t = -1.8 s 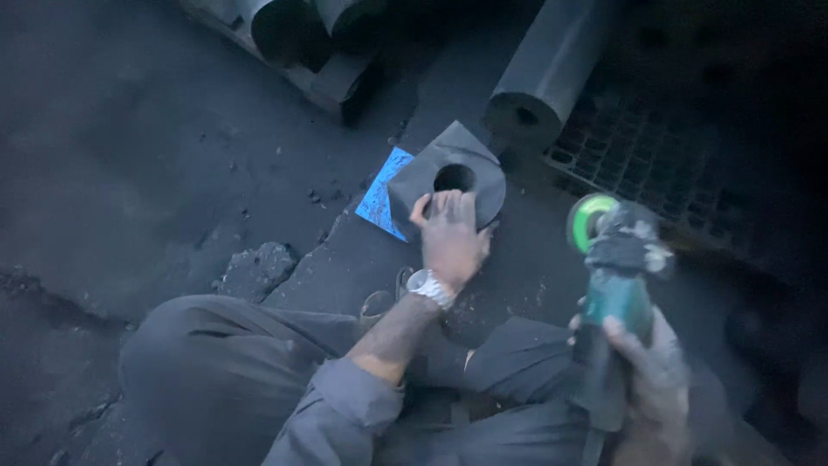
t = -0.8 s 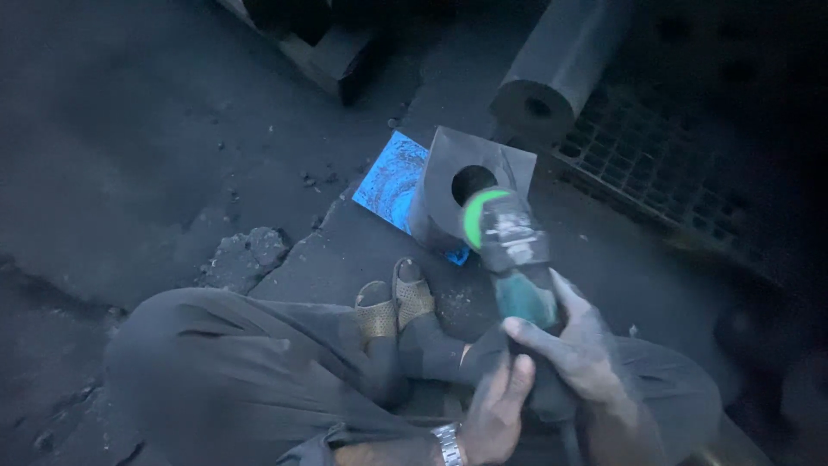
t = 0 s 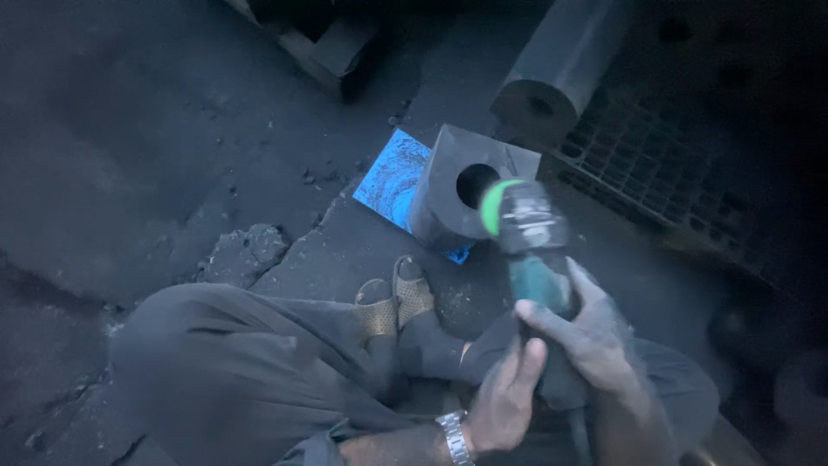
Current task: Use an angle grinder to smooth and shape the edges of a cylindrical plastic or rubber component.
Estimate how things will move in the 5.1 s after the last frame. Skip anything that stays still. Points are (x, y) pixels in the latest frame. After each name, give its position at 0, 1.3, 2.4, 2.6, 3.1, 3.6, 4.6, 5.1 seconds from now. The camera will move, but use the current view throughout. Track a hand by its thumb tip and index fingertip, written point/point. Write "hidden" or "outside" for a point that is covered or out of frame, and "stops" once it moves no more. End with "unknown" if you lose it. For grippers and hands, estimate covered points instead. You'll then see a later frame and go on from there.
teal angle grinder with green disc: (538, 277) (613, 307) (568, 288) (532, 293) (540, 290) (561, 289) (548, 282) (571, 290)
left hand: (532, 342)/(541, 325) (449, 240)/(474, 204) (557, 334)/(561, 327) (537, 341)/(539, 315) (537, 342)/(544, 317) (558, 337)/(559, 323) (549, 329)/(549, 318) (570, 340)/(560, 330)
right hand: (521, 304)/(541, 271) (610, 319)/(588, 293) (548, 290)/(554, 281) (523, 304)/(536, 288) (520, 304)/(534, 292) (545, 292)/(551, 285) (531, 288)/(540, 275) (552, 293)/(556, 285)

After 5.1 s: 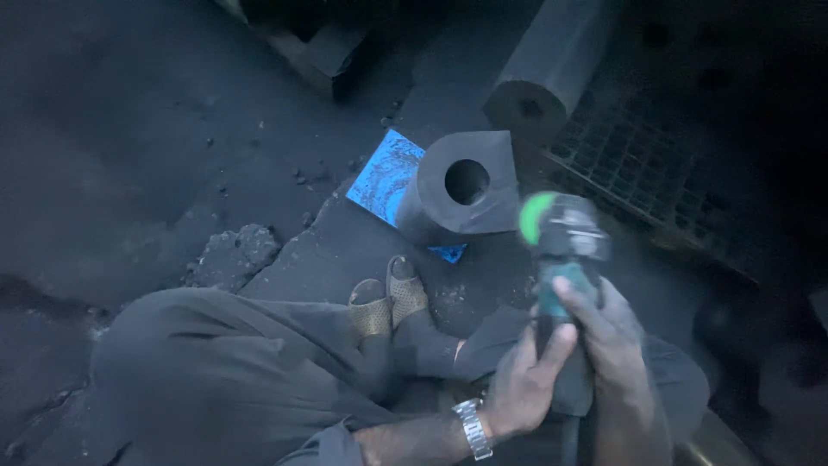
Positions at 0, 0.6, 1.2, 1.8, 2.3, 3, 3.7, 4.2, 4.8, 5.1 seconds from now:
teal angle grinder with green disc: (567, 285) (566, 295) (555, 298) (524, 297) (527, 300) (524, 295) (548, 286) (535, 289) (596, 309) (611, 311)
left hand: (566, 334)/(555, 325) (571, 336)/(554, 355) (553, 338)/(552, 348) (531, 334)/(546, 335) (533, 338)/(542, 328) (528, 329)/(542, 329) (543, 320)/(550, 330) (530, 322)/(536, 317) (567, 323)/(548, 339) (531, 249)/(485, 191)
right hand: (548, 288)/(552, 281) (577, 293)/(548, 288) (552, 298)/(533, 291) (531, 294)/(518, 286) (523, 303)/(517, 292) (526, 292)/(515, 286) (538, 281)/(523, 275) (527, 282)/(514, 279) (605, 304)/(573, 297) (632, 309)/(590, 293)

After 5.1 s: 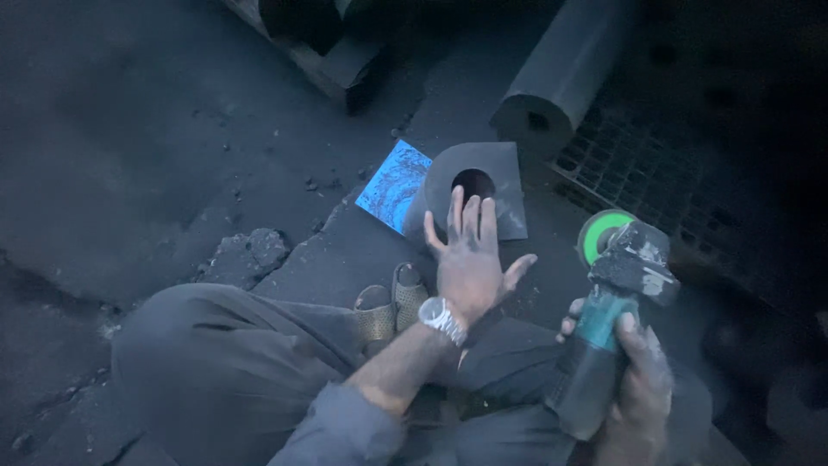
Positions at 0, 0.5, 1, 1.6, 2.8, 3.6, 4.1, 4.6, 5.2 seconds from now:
teal angle grinder with green disc: (611, 321) (581, 317) (548, 276) (547, 285) (558, 323) (535, 305) (548, 303) (541, 296) (542, 309)
left hand: (533, 258)/(488, 200) (492, 256)/(480, 199) (552, 321)/(554, 345) (555, 335)/(561, 338) (559, 342)/(563, 372) (539, 327)/(553, 345) (542, 320)/(559, 335) (542, 314)/(553, 344) (538, 323)/(540, 347)
right hand: (631, 318)/(591, 303) (601, 306)/(561, 297) (555, 268)/(536, 264) (548, 274)/(538, 273) (571, 309)/(543, 303) (557, 290)/(527, 304) (560, 283)/(528, 295) (561, 276)/(528, 290) (558, 284)/(523, 299)

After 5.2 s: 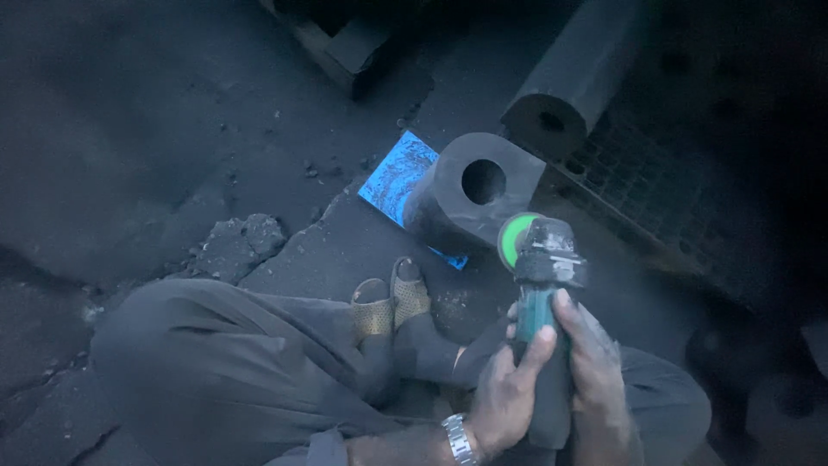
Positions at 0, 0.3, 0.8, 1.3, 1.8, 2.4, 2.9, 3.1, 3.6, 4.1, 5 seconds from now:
teal angle grinder with green disc: (545, 313) (535, 307) (539, 308) (519, 302) (534, 299) (597, 345) (545, 316) (543, 314) (538, 307) (537, 307) (521, 311)
left hand: (541, 328)/(539, 350) (534, 325)/(540, 342) (532, 321)/(546, 338) (518, 324)/(540, 334) (535, 322)/(547, 335) (614, 392)/(577, 378) (544, 338)/(545, 332) (542, 333)/(546, 326) (535, 334)/(538, 318) (530, 330)/(534, 322) (508, 328)/(521, 320)
right hand: (564, 289)/(525, 301) (549, 287)/(516, 296) (550, 283)/(519, 294) (540, 286)/(512, 295) (549, 288)/(522, 292) (637, 338)/(579, 324) (558, 307)/(528, 305) (557, 308)/(532, 303) (549, 302)/(530, 297) (539, 303)/(523, 301) (529, 304)/(510, 305)

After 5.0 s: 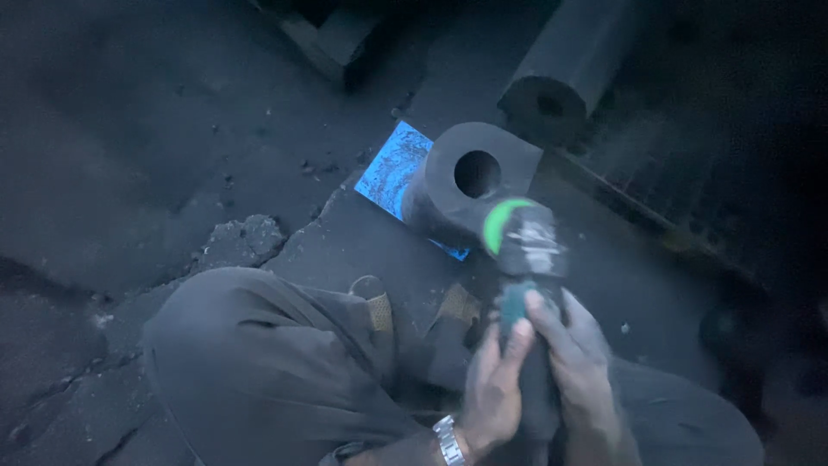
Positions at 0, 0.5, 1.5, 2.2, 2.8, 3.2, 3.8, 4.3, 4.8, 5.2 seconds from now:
teal angle grinder with green disc: (529, 303) (513, 294) (537, 301) (538, 300) (529, 307) (523, 296) (530, 316) (529, 319) (524, 322) (530, 325)
left hand: (517, 322)/(530, 311) (511, 320)/(529, 307) (537, 331)/(535, 314) (533, 329)/(533, 317) (522, 329)/(524, 317) (515, 317)/(517, 305) (522, 337)/(521, 322) (520, 340)/(525, 322) stops
right hand: (538, 295)/(518, 296) (522, 292)/(512, 287) (543, 296)/(527, 287) (532, 301)/(522, 291) (533, 297)/(514, 288) (522, 288)/(506, 281) (531, 306)/(515, 304) (533, 311)/(516, 309) stops

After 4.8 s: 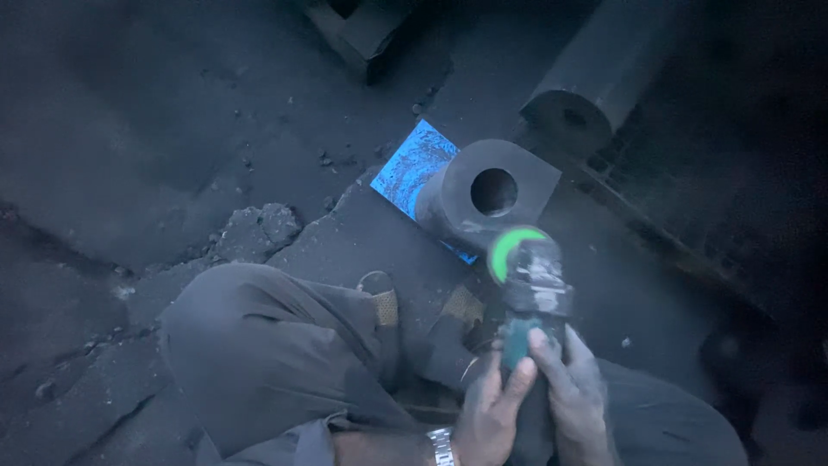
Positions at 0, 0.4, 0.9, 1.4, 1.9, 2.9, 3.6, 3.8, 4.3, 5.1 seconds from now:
teal angle grinder with green disc: (532, 337) (538, 340) (533, 340) (551, 332) (575, 331) (571, 290) (549, 322) (561, 304) (541, 329) (535, 334)
left hand: (524, 358)/(529, 333) (524, 358)/(526, 336) (520, 361)/(521, 337) (537, 353)/(538, 339) (571, 357)/(556, 346) (573, 331)/(560, 303) (554, 350)/(544, 320) (561, 350)/(547, 320) (549, 364)/(543, 333) (537, 367)/(530, 335)
right hand: (539, 327)/(524, 325) (539, 332)/(522, 326) (535, 335)/(520, 328) (553, 325)/(536, 319) (581, 326)/(559, 320) (576, 288)/(562, 275) (545, 323)/(542, 305) (559, 304)/(555, 294) (543, 326)/(547, 309) (532, 338)/(529, 323)

